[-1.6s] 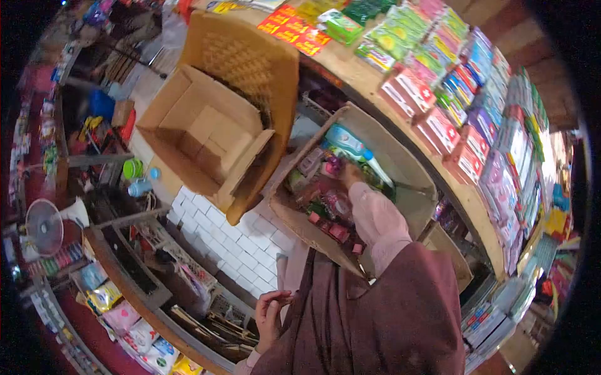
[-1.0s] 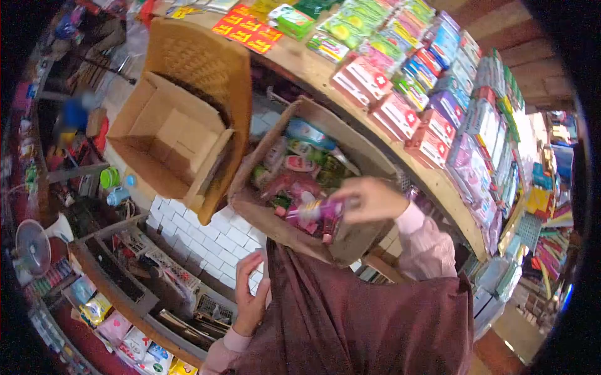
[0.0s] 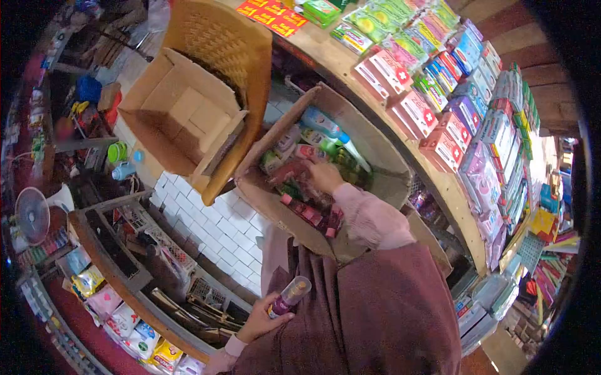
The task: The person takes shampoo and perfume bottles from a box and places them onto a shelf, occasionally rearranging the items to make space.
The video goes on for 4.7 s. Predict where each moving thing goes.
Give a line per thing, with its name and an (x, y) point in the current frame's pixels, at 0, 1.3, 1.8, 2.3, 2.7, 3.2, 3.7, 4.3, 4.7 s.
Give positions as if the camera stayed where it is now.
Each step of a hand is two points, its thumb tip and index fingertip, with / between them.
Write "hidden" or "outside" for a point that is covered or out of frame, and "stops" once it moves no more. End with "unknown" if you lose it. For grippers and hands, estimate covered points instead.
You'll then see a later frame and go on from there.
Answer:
purple spray bottle with clear cap: (289, 296) (196, 335) (176, 359) (166, 374) outside outside outside outside outside
light pink translucent bottle: (309, 185) (182, 332) (158, 368) outside outside outside stops
left hand: (293, 314)/(287, 300) (211, 351)/(199, 341) (183, 369)/(180, 366) outside outside outside outside outside outside
right hand: (309, 176)/(305, 163) (197, 362)/(184, 351) outside/(133, 366) outside unknown

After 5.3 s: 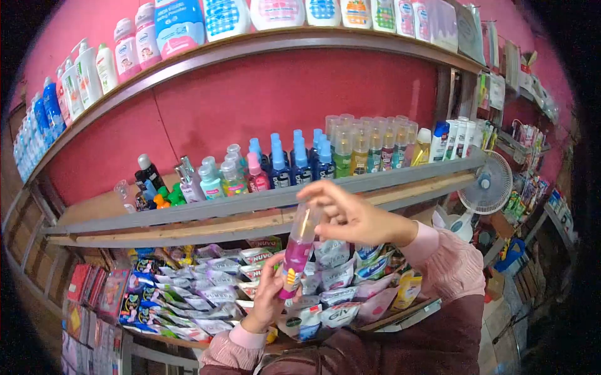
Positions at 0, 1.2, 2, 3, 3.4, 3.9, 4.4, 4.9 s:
purple spray bottle with clear cap: (298, 251) (417, 85) (392, 126) (390, 125) (398, 119) hidden hidden hidden
left hand: (279, 277)/(286, 253) (309, 316)/(295, 299) (311, 313)/(303, 299) (304, 316)/(293, 300) (304, 317)/(297, 302) (301, 348)/(310, 335) outside unknown
right hand: (317, 231)/(302, 201) (420, 80)/(426, 66) (388, 117)/(386, 112) (384, 115)/(385, 114) (416, 99)/(415, 86) (391, 351)/(388, 341) outside unknown

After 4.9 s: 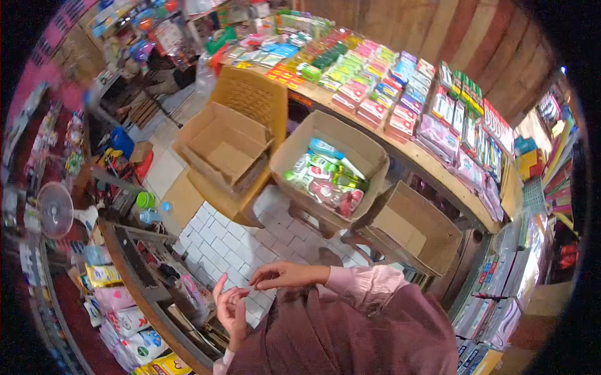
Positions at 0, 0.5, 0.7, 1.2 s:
left hand: (240, 299)/(234, 287) (297, 244)/(294, 235) (296, 234)/(292, 226) (290, 223)/(287, 218)
right hand: (260, 288)/(252, 285) (348, 165)/(346, 163) (345, 178)/(344, 173) (345, 182)/(347, 171)

